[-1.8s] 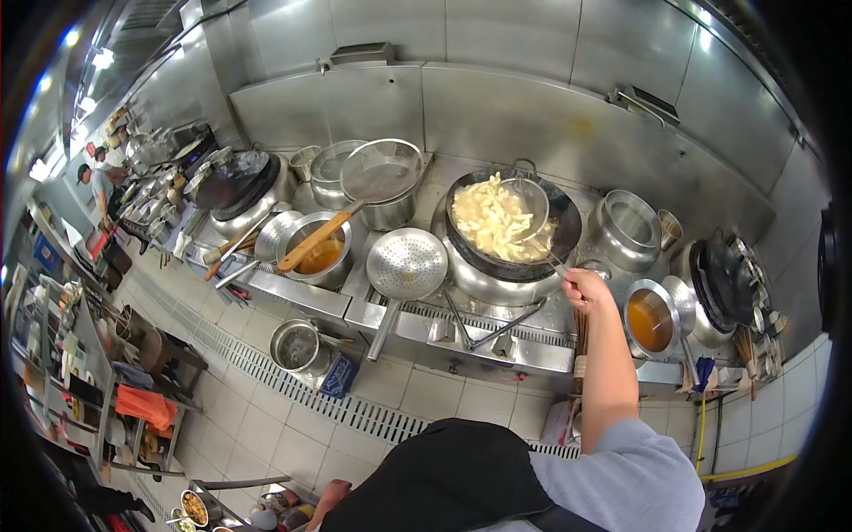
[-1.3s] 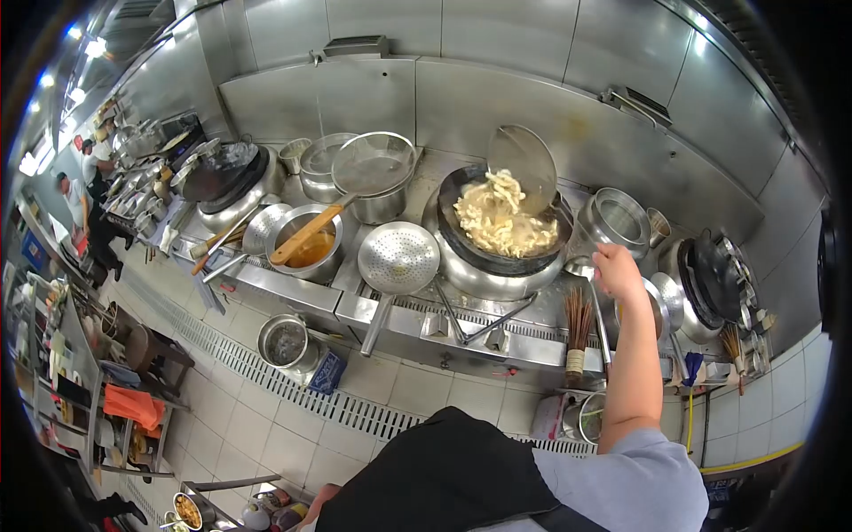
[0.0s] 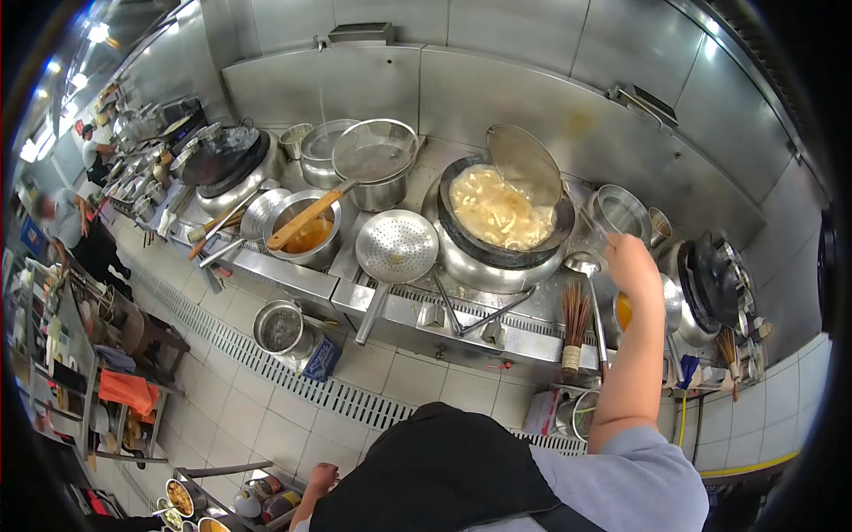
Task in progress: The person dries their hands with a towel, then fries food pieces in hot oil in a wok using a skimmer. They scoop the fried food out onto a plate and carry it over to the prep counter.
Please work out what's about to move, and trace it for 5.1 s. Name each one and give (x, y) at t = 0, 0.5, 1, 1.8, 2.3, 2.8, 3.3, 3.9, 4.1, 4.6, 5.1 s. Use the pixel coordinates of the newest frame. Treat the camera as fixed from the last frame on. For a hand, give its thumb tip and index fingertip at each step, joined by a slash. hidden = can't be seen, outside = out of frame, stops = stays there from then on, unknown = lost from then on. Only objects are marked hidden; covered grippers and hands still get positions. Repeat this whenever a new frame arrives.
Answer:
wire mesh skimmer with metal handle: (526, 169) (532, 202) (528, 196) (522, 191) (533, 158) (501, 177) (496, 185) (529, 170) (525, 186) (516, 205) (512, 191)
right hand: (606, 249)/(599, 245) (595, 261)/(592, 259) (586, 248)/(584, 248) (568, 258)/(569, 258) (619, 253)/(617, 245) (575, 237)/(570, 231) (567, 229)/(565, 228) (591, 214)/(590, 212) (581, 235)/(581, 236) (599, 267)/(593, 262) (597, 246)/(593, 243)

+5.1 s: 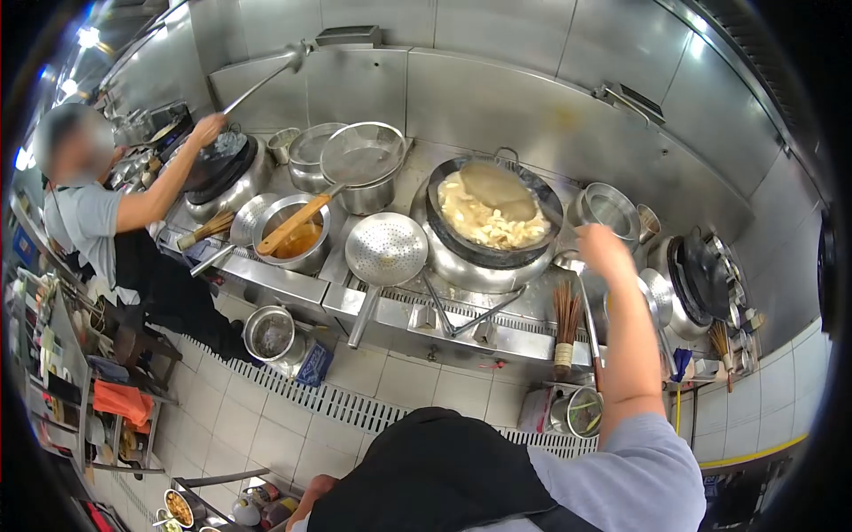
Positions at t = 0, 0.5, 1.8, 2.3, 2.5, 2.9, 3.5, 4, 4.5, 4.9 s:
wire mesh skimmer with metal handle: (501, 192) (512, 180) (499, 146) (524, 181) (535, 179) (527, 196) (517, 161) (490, 164) (493, 141) (521, 181)
right hand: (587, 244)/(582, 241) (605, 247)/(602, 242) (555, 216)/(553, 215) (577, 231)/(577, 233) (611, 231)/(611, 232) (560, 255)/(563, 256) (596, 251)/(591, 249) (570, 239)/(563, 230) (560, 223)/(557, 220) (611, 255)/(606, 248)

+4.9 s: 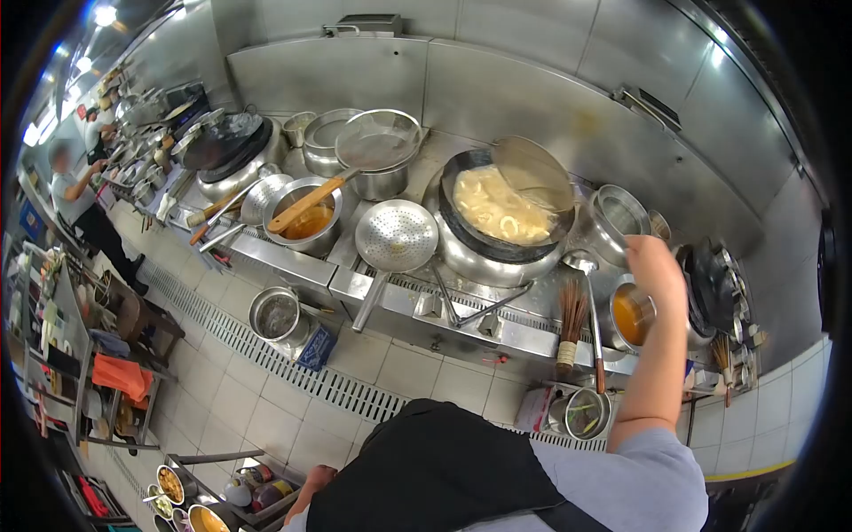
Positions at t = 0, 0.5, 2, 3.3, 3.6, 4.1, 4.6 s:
wire mesh skimmer with metal handle: (535, 176) (542, 188) (557, 154) (530, 170) (559, 182) (518, 182) (511, 139)
left hand: (336, 473)/(334, 474) (330, 442)/(333, 446) (516, 279)/(514, 240) (329, 450)/(327, 446) (312, 442)/(312, 442) (309, 470)/(307, 470) (312, 456)/(312, 458)
right hand: (620, 255)/(616, 249) (606, 247)/(603, 245) (615, 218)/(610, 217) (595, 232)/(591, 226) (593, 240)/(593, 242) (558, 251)/(560, 251) (570, 236)/(570, 232)

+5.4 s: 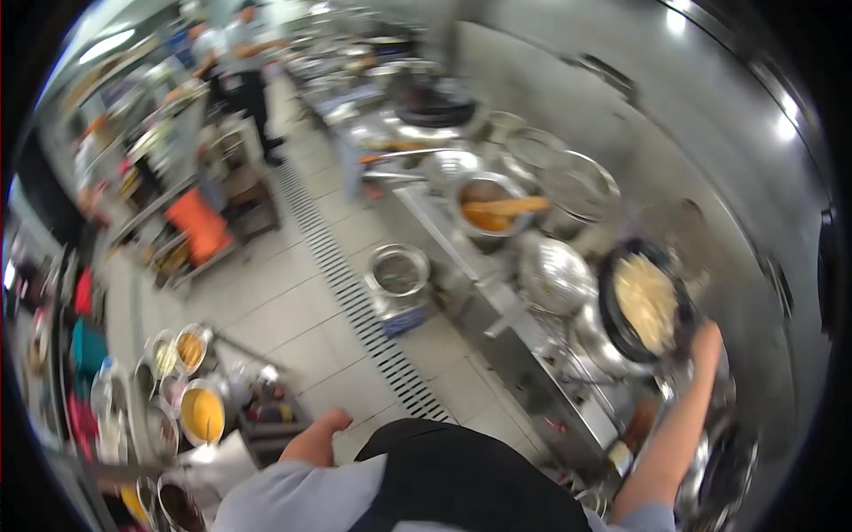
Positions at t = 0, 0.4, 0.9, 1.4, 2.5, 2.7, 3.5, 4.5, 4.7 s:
wire mesh skimmer with metal handle: (676, 239) (720, 284) (758, 338) (722, 370) (657, 304) stops
left hand: (347, 423)/(346, 425) (368, 436)/(366, 437) (404, 441)/(403, 437) (410, 474)/(404, 471) (369, 438)/(369, 436) (359, 440)/(359, 439) (358, 437)/(353, 440) (381, 460)/(380, 459) (377, 464)/(379, 461)
right hand: (700, 328)/(699, 326) (684, 368)/(683, 367) (736, 420)/(736, 415) (706, 399)/(704, 399) (653, 377)/(655, 380) (660, 376)/(659, 378) (658, 383)/(656, 383) (559, 454)/(553, 462) (635, 417)/(613, 417)

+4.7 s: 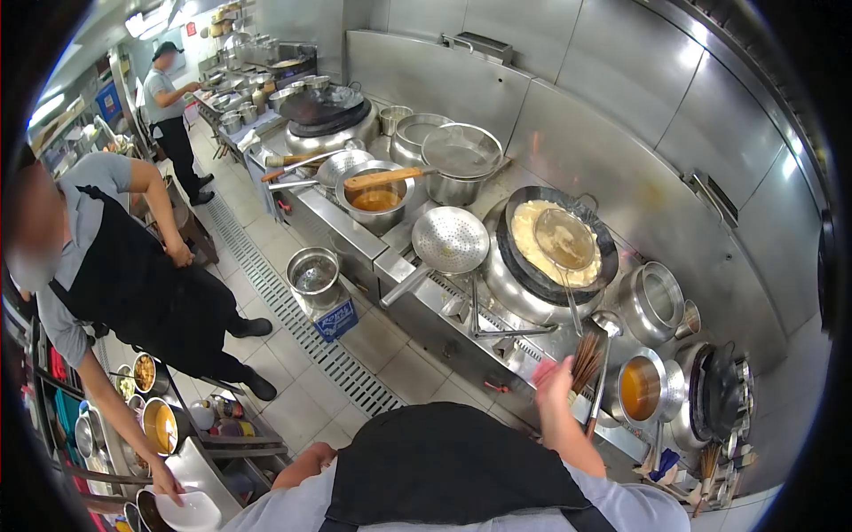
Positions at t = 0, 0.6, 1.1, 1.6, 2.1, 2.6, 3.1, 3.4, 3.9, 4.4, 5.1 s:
wire mesh skimmer with metal handle: (564, 239) (607, 209) (702, 288) (673, 297) (675, 287) (571, 244) stops
left hand: (330, 457)/(332, 454) (331, 450)/(332, 446) (334, 440)/(330, 439) (355, 441)/(348, 443) (340, 435)/(338, 435) (311, 436)/(310, 435) (308, 448)/(309, 442) (348, 467)/(340, 468) (367, 472)/(362, 470) (343, 471)/(339, 469) (349, 463)/(340, 465)
right hand: (569, 357)/(543, 363) (633, 300)/(632, 297) (694, 326)/(692, 324) (673, 325)/(675, 323) (676, 331)/(677, 331) (584, 290)/(583, 289) (559, 437)/(546, 431) outside outside outside (508, 525)/(509, 525)

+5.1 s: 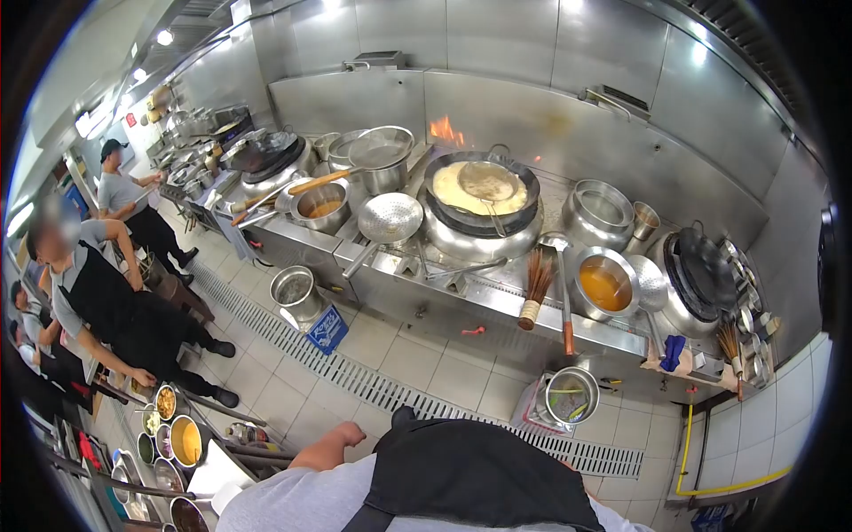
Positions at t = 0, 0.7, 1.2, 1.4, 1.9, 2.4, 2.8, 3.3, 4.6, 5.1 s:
wire mesh skimmer with metal handle: (487, 182) (487, 182) (486, 180) (489, 166) (503, 173) (476, 172) (473, 179) (481, 162) (611, 185) (514, 142)
left hand: (361, 437)/(354, 442) (350, 452)/(347, 453) (337, 441)/(339, 441) (323, 423)/(323, 423) (326, 399)/(327, 396) (337, 409)/(339, 405) (351, 405)/(349, 403) (356, 410)/(355, 406) (361, 423)/(357, 423) (346, 410)/(346, 404)
right hand: (541, 466)/(543, 467) (535, 391)/(530, 399) (501, 205)/(495, 210) (509, 195)/(509, 195) (511, 209)/(510, 209) (521, 214)/(520, 214) (531, 212)/(529, 212) (551, 203)/(548, 203) (625, 215)/(624, 215) (543, 201)/(544, 204)

